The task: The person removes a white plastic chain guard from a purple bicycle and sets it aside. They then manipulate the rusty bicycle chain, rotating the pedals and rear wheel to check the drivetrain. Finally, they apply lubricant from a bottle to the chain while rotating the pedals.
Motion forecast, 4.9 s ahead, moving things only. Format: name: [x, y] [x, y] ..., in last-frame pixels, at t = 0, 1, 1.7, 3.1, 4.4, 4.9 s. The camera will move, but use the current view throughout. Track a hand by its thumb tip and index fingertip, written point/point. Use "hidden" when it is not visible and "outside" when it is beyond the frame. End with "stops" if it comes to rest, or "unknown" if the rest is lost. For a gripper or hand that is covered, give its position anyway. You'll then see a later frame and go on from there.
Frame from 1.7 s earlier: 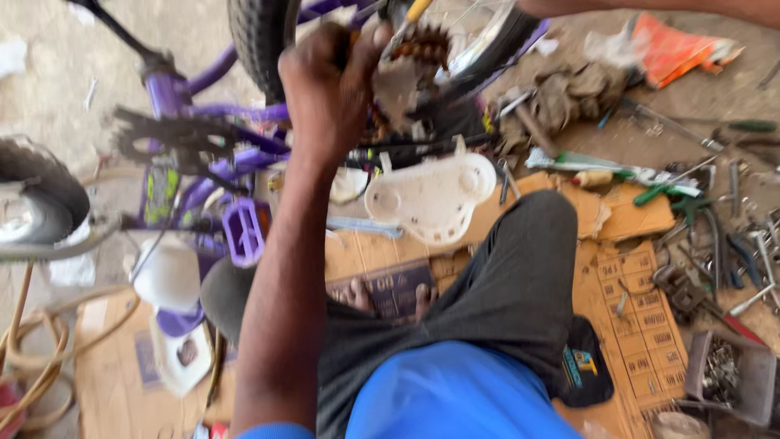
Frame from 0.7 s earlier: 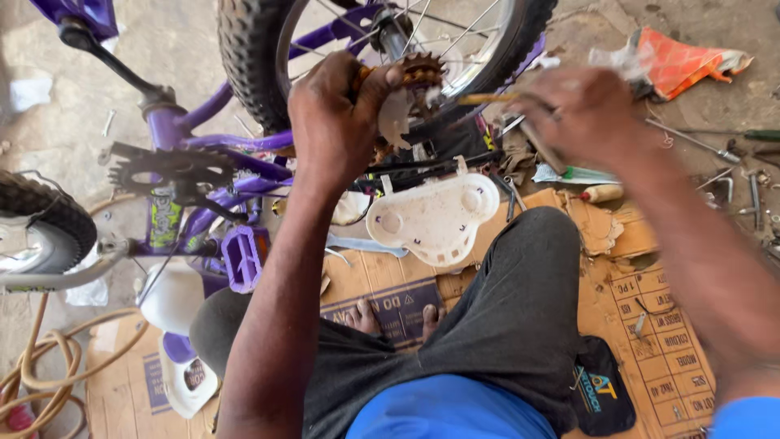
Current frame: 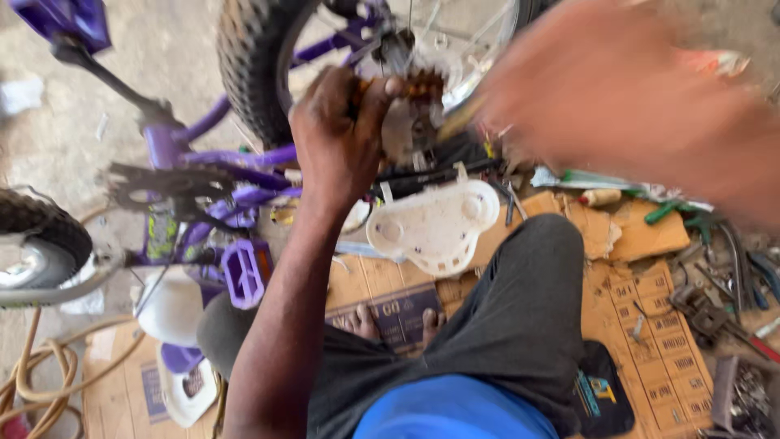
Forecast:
rusty bicycle chain: [408, 87] [399, 100] [370, 100] [376, 115] [392, 97] [400, 157]
yellow-handled knife: [457, 119] [378, 177] [380, 187] [395, 178] [487, 125] [485, 121]
left hand: [392, 78]/[358, 103] [388, 105]/[362, 116] [346, 119]/[327, 133] [359, 137]/[349, 130] [371, 114]/[357, 113] [379, 88]/[367, 94]
right hand: [530, 113]/[532, 114] [374, 206]/[361, 210] [385, 208]/[355, 225] [392, 208]/[372, 217] [509, 144]/[513, 126] [510, 140]/[514, 126]

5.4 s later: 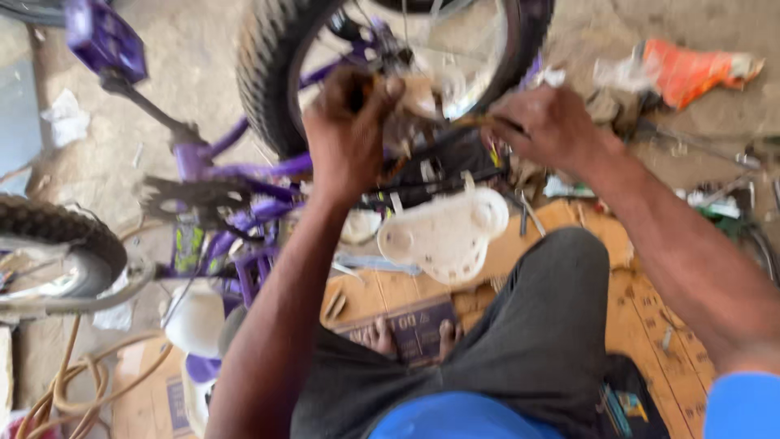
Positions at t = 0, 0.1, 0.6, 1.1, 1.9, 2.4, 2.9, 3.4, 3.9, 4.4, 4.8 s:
rusty bicycle chain: [392, 161] [398, 161] [398, 148] [413, 160] [375, 120] [339, 113] [349, 125] [351, 126] [355, 119] [358, 114] [382, 126]
yellow-handled knife: [466, 121] [467, 121] [483, 112] hidden hidden hidden hidden hidden hidden hidden hidden
bicycle rear wheel: [396, 49] [401, 55] [397, 52] [404, 76] [396, 47] [370, 46] [392, 45] [387, 47] [394, 48] [395, 42] [384, 61]
crumpled clear plastic scrap: [414, 98] [414, 98] [414, 98] [414, 98] [414, 98] [366, 137] [406, 173] [402, 321] stops
crumpled clear plastic scrap: hidden hidden hidden hidden hidden hidden [385, 127] [398, 127] [418, 120] [370, 329] [453, 332]
left hand: [396, 80]/[378, 84] [394, 79]/[375, 84] [397, 80]/[378, 91] [385, 74]/[370, 81] [335, 159]/[324, 137] [332, 165]/[315, 118] [313, 140]/[304, 121] [333, 139]/[324, 123] [321, 138]/[311, 123] [323, 138]/[313, 126] [341, 176]/[328, 150]
right hand: [485, 125]/[499, 121] [485, 132]/[500, 130] [514, 101]/[535, 114] [639, 150]/[653, 126] [452, 108]/[453, 88] [368, 163]/[380, 145] [383, 200]/[371, 190] [399, 145]/[421, 113] [412, 135]/[411, 134] [405, 243]/[389, 238] [428, 78]/[411, 73]

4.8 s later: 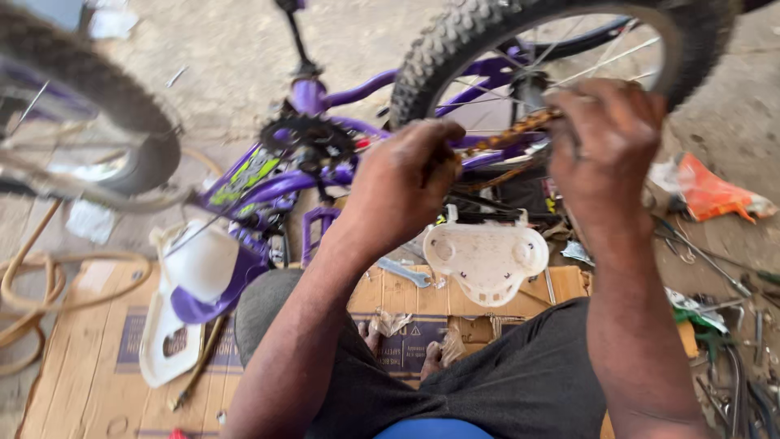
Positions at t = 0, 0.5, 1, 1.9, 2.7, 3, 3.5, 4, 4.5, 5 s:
rusty bicycle chain: [506, 134] [516, 125] [489, 122] [503, 134] [483, 163] [458, 104] [427, 138] [436, 126] [434, 155] [483, 122]
purple pedals with black crank: [318, 234] [318, 234] [318, 234] [312, 243] [332, 199] [364, 196] [269, 174] [285, 183] [227, 184] [238, 185]
left hand: [453, 163]/[456, 135] [420, 165]/[423, 146] [408, 142]/[394, 126] [321, 234]/[298, 224] [312, 189]/[345, 151] [360, 189]/[370, 155] [279, 166]/[312, 141] [324, 180]/[315, 164] [332, 180]/[316, 147] [413, 134]/[406, 116]
right hand: [558, 110]/[549, 99] [610, 109]/[605, 95] [586, 118]/[586, 110] [423, 160]/[412, 152] [415, 196]/[410, 181] [378, 160]/[375, 143] [463, 183]/[463, 174] [481, 165]/[474, 151] [480, 159]/[486, 152] [495, 155]/[501, 144]

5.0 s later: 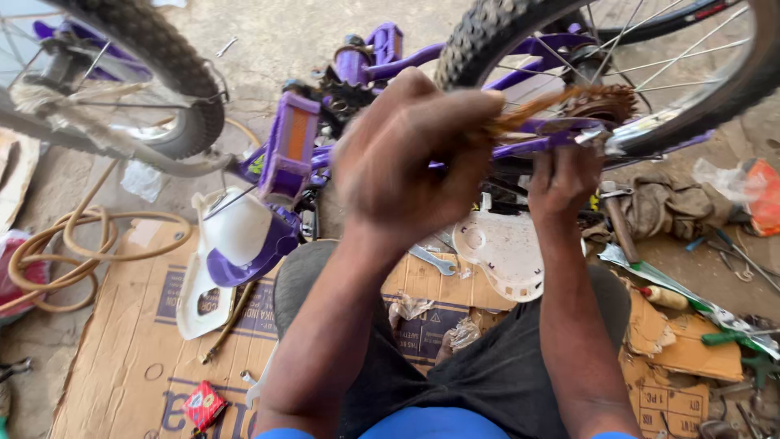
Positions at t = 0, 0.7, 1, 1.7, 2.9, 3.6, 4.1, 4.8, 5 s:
rusty bicycle chain: [536, 107] [465, 155] [442, 175] [457, 161] [527, 76] [527, 80] [526, 84] [489, 86] [470, 90]
purple pedals with black crank: [290, 149] [303, 186] [306, 218] [408, 182] stops
bicycle rear wheel: [615, 59] [619, 68] [602, 65] [600, 50] stops
left hand: [466, 111]/[464, 90] [353, 198]/[286, 163] [357, 243]/[331, 206] [358, 225]/[358, 197] [395, 87]/[388, 67] [419, 77]/[409, 57] [417, 85]/[409, 66] [355, 85]/[346, 70] [327, 94]/[319, 82]
right hand: [541, 145]/[548, 134] [486, 204]/[490, 203] [451, 220]/[452, 216] [416, 235]/[421, 221] [648, 52]/[661, 50] [639, 103]/[650, 90] [640, 103]/[646, 95] [612, 119]/[621, 100] [607, 123]/[613, 107]

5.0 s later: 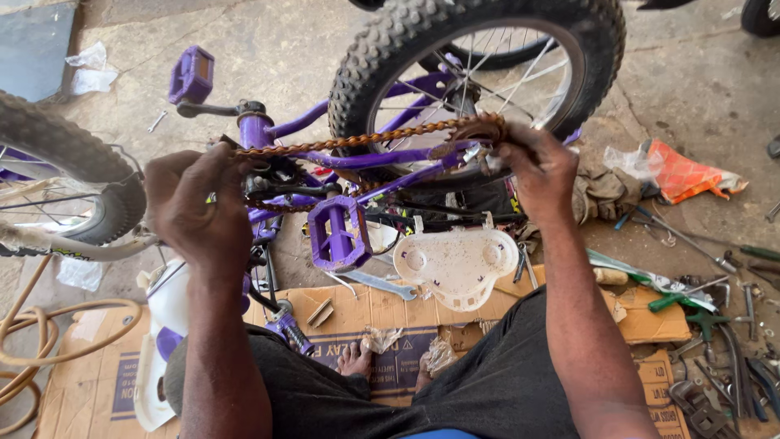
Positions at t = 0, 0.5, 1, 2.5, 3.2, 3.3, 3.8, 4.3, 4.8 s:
rusty bicycle chain: [372, 137] [351, 148] [242, 175] [364, 145] [276, 142] [276, 150] [295, 148] [311, 144] [345, 138]
purple pedals with black crank: [339, 232] [339, 232] [339, 232] [339, 232] [339, 232] [339, 232] [339, 232] [339, 232] [267, 208]
left hand: [239, 160]/[226, 151] [200, 174]/[184, 170] [195, 177]/[186, 168] [181, 168]/[175, 154] [231, 204]/[220, 199] [218, 192]/[202, 178] [210, 140]/[208, 142] [206, 138]/[211, 140] [224, 212]/[217, 197]
right hand: [500, 145]/[502, 132] [507, 140]/[507, 129] [277, 193]/[276, 169] [234, 156]/[229, 142] [264, 117]/[265, 112] [264, 115]/[267, 112] [310, 49]/[308, 55] [361, 27]/[361, 30] [453, 25]/[461, 9]

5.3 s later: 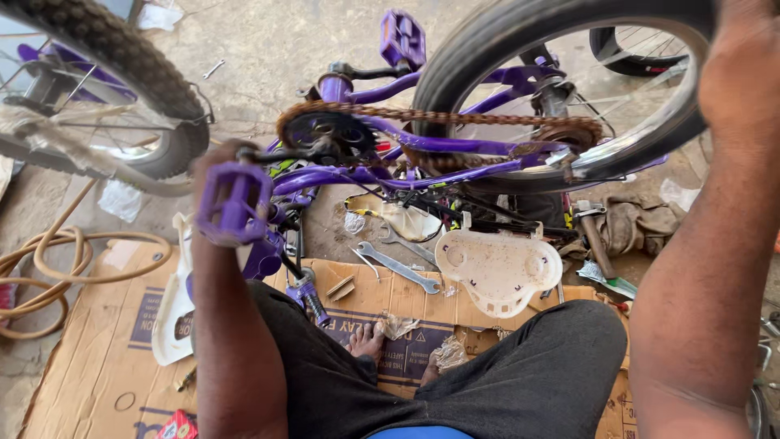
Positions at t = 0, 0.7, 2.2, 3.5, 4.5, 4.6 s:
rusty bicycle chain: [439, 117] [427, 125] [430, 138] [437, 123] [432, 123] [428, 123]
purple pedals with black crank: [234, 204] [351, 237] [383, 225] [241, 181] [396, 206] [373, 227]
lubricant bottle with red nozzle: hidden hidden [627, 324] [705, 114] [694, 104] [697, 104]
left hand: [262, 152]/[255, 154] [370, 219]/[358, 220] [363, 219]/[360, 206] [225, 179]/[230, 161] [402, 228]/[366, 185] [382, 235]/[352, 202]
right hand: [702, 42]/[702, 15] [634, 241]/[630, 246] [613, 319]/[625, 301] [688, 118]/[754, 73] [656, 117]/[721, 65] [660, 117]/[723, 65]

